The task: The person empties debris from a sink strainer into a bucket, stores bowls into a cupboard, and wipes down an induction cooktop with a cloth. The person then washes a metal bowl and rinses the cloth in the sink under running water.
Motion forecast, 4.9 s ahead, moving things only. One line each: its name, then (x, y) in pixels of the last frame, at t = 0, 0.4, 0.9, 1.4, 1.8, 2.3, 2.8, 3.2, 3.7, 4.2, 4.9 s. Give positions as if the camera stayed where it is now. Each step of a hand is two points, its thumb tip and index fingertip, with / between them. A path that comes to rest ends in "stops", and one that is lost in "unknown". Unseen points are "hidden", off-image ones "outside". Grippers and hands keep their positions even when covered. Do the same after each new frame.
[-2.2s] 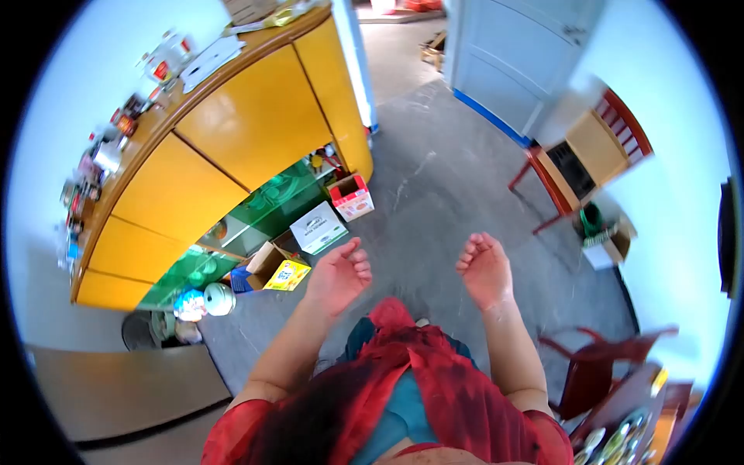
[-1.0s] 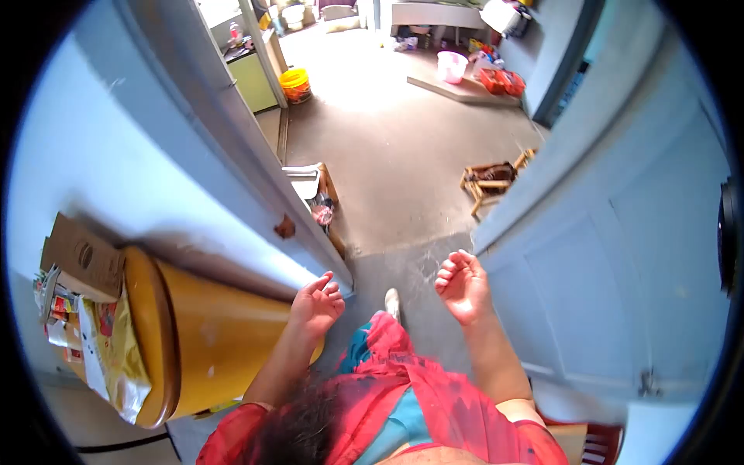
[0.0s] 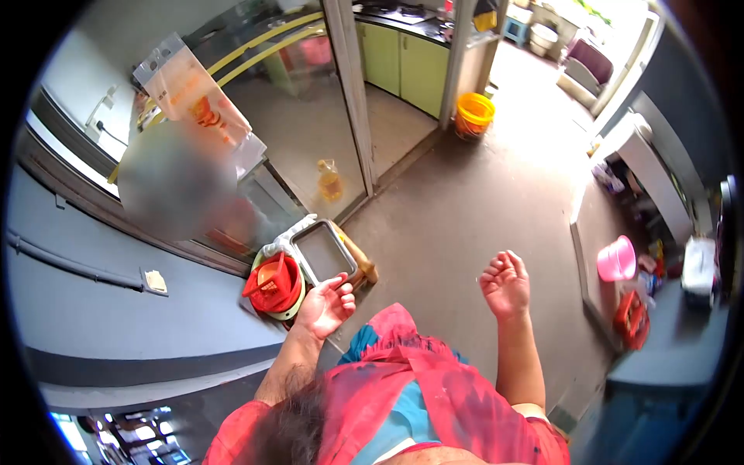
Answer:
left hand: (336, 278)/(343, 275) (377, 147)/(380, 145) (413, 51)/(415, 51) (376, 47)/(376, 48) (339, 47)/(339, 48) (352, 68)/(355, 70) (331, 63)/(335, 63) (296, 84)/(300, 84) (231, 62)/(233, 64) (222, 40)/(225, 41) (236, 26)/(238, 26)
right hand: (511, 253)/(505, 258) (510, 122)/(507, 122) (498, 62)/(495, 61) (403, 16)/(403, 17) (366, 7)/(366, 7) (336, 9)/(336, 10) (294, 20)/(295, 21) (268, 27)/(269, 27) (257, 25)/(256, 26) (241, 22)/(240, 23) (266, 24)/(267, 26)

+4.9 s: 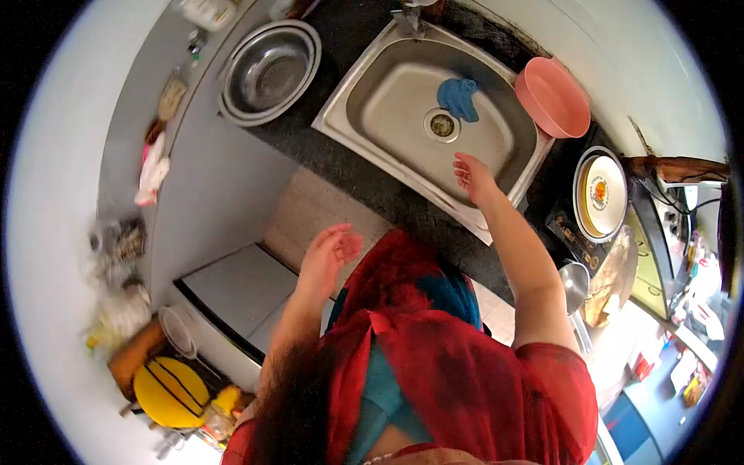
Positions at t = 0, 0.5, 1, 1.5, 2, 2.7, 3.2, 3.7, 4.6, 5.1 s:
round metal sink strainer: (441, 124) (441, 124) (440, 125) (441, 139) (498, 278) (550, 419) (583, 429) (641, 393) (679, 330) (654, 303)
left hand: (337, 234)/(347, 228) (337, 171)/(345, 170) (346, 152)/(354, 151) (355, 147)/(363, 149) (431, 186)/(437, 189) (558, 399)/(556, 399) (621, 399)/(619, 399) (651, 397)/(649, 398) (658, 341)/(656, 340) (650, 340)/(649, 339)
right hand: (461, 156)/(456, 156) (452, 126)/(458, 115) (448, 125)/(461, 117) (451, 149)/(457, 152) (500, 297)/(506, 296) (544, 429)/(543, 429) (580, 435)/(578, 437) (638, 399)/(636, 400) (679, 332)/(679, 330) (655, 305)/(655, 303)

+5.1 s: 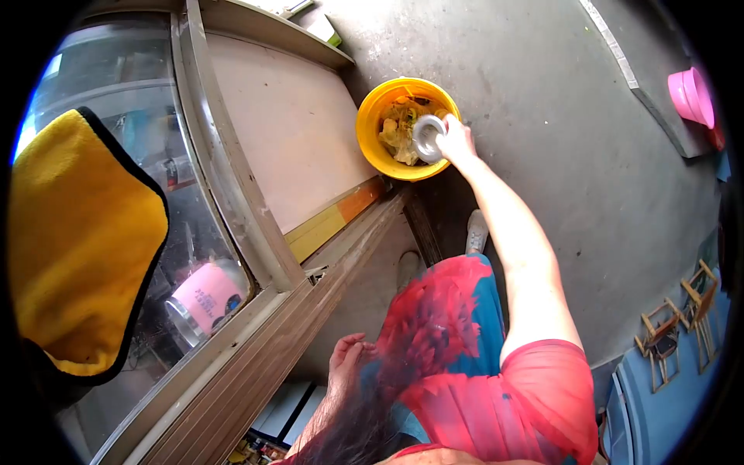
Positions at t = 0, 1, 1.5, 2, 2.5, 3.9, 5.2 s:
round metal sink strainer: (429, 138) (381, 323) (231, 437) (222, 438) (210, 427) (179, 338) (179, 338)
left hand: (359, 345)/(361, 337) (248, 449)/(249, 441) outside (236, 462)/(234, 459) (221, 444)/(219, 441) (169, 369)/(172, 368) (166, 375)/(165, 370)
right hand: (442, 133)/(444, 127) (380, 337)/(390, 324) (224, 446)/(222, 440) (216, 443)/(215, 439) (204, 430)/(204, 426) (159, 360)/(155, 355) (166, 376)/(166, 373)

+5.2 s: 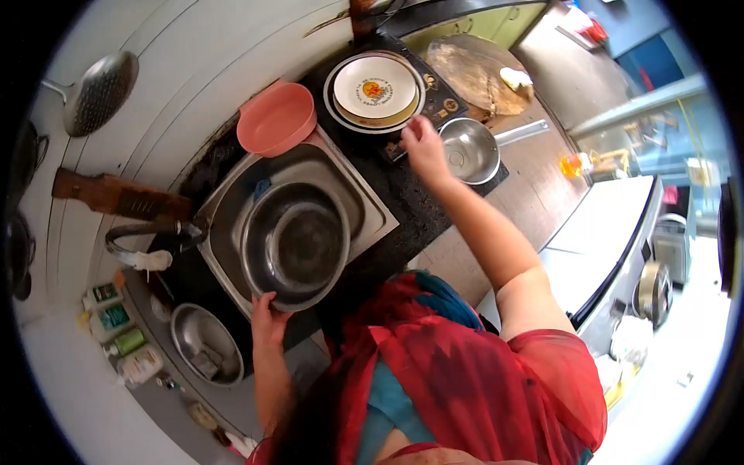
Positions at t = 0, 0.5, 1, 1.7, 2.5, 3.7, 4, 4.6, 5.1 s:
stack of white and yellow bowls with duck print: (374, 90) (370, 92) (366, 96) (319, 77) (183, 165) (189, 174) (197, 164) (364, 173) (552, 258)
large steel basin with scorched bottom: (295, 245) (363, 238) (371, 240) stops
left hand: (273, 293)/(265, 282) (342, 280)/(322, 271) (322, 96)/(314, 108) (294, 105)/(257, 90) (159, 209)/(121, 206) (158, 217)/(120, 211) (162, 209)/(124, 201) (322, 199)/(315, 151) (545, 264)/(547, 245)
right hand: (397, 132)/(404, 121) (400, 91)/(405, 72) (378, 88)/(396, 75) (348, 51)/(347, 37) (217, 123)/(166, 111) (230, 130)/(177, 117) (244, 121)/(193, 101) (414, 163)/(410, 143) (580, 282)/(577, 280)

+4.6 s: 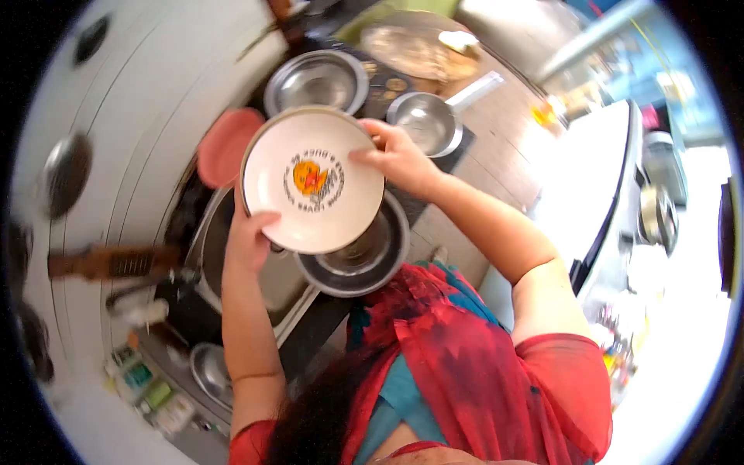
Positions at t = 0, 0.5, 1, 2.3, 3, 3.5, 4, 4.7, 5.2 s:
stack of white and yellow bowls with duck print: (312, 179) (547, 209) (585, 194) (588, 267) (588, 269) hidden hidden hidden hidden
large steel basin with scorched bottom: (363, 256) (363, 256) (363, 256) (363, 256) (363, 256) (363, 256) (363, 256) (363, 256) (346, 229)
white cupboard door with black edge: (502, 291) (502, 291) (502, 291) (502, 291) (502, 291) (589, 175) (597, 209) (533, 234) (533, 234)
white cupboard door with black edge: hidden (585, 268) (556, 266) (514, 277) (514, 277) (514, 277) (522, 281) hidden hidden
left hand: (275, 217)/(260, 172) (529, 218)/(528, 198) (582, 192)/(575, 185) (556, 241)/(559, 237) (544, 206)/(547, 203) (588, 154)/(588, 149) (589, 230)/(583, 226) (395, 274)/(382, 272) (323, 273)/(305, 268)
right hand: (354, 154)/(347, 135) (577, 227)/(574, 225) (572, 251)/(580, 252) (581, 274)/(579, 270) (588, 273)/(583, 277) (556, 251)/(554, 246) (548, 270)/(551, 265) (523, 216)/(516, 208) (343, 121)/(331, 121)

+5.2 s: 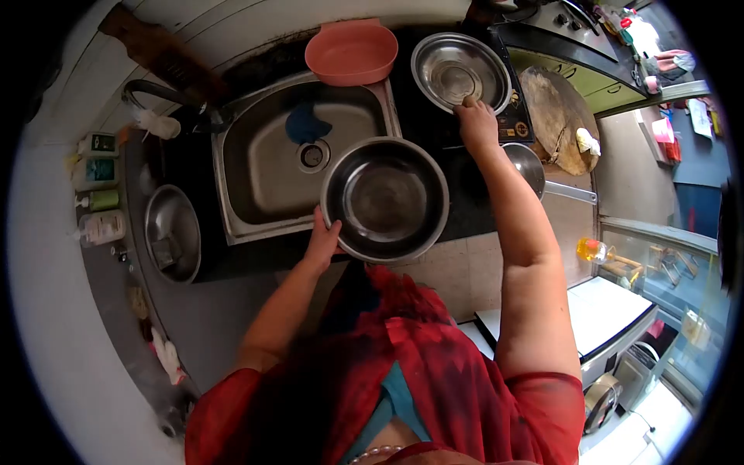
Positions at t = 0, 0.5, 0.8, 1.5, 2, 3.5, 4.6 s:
large steel basin with scorched bottom: (385, 200) (359, 177) (311, 180) (296, 131) (556, 88) (502, 45) (502, 45)
shallow steel bowl: (460, 73) (352, 181) (301, 188) hidden hidden hidden hidden
blue cloth: (306, 124) (306, 124) (306, 124) (306, 124) (306, 124) (306, 124) (266, 156)
curved chrome faucet with cloth-wrapped spout: (157, 105) (157, 105) (157, 105) (157, 105) (157, 105) (167, 115) (200, 84)
left hand: (338, 219)/(326, 202) (310, 198)/(311, 194) (282, 208)/(274, 194) (208, 157)/(209, 153) (257, 189)/(254, 184) (199, 141)/(180, 137) (230, 148)/(231, 142)
right hand: (467, 119)/(457, 109) (378, 236)/(364, 221) (332, 229)/(316, 217) (370, 118)/(357, 114) (593, 131)/(584, 120) (330, 140)/(329, 128) (237, 156)/(251, 134)

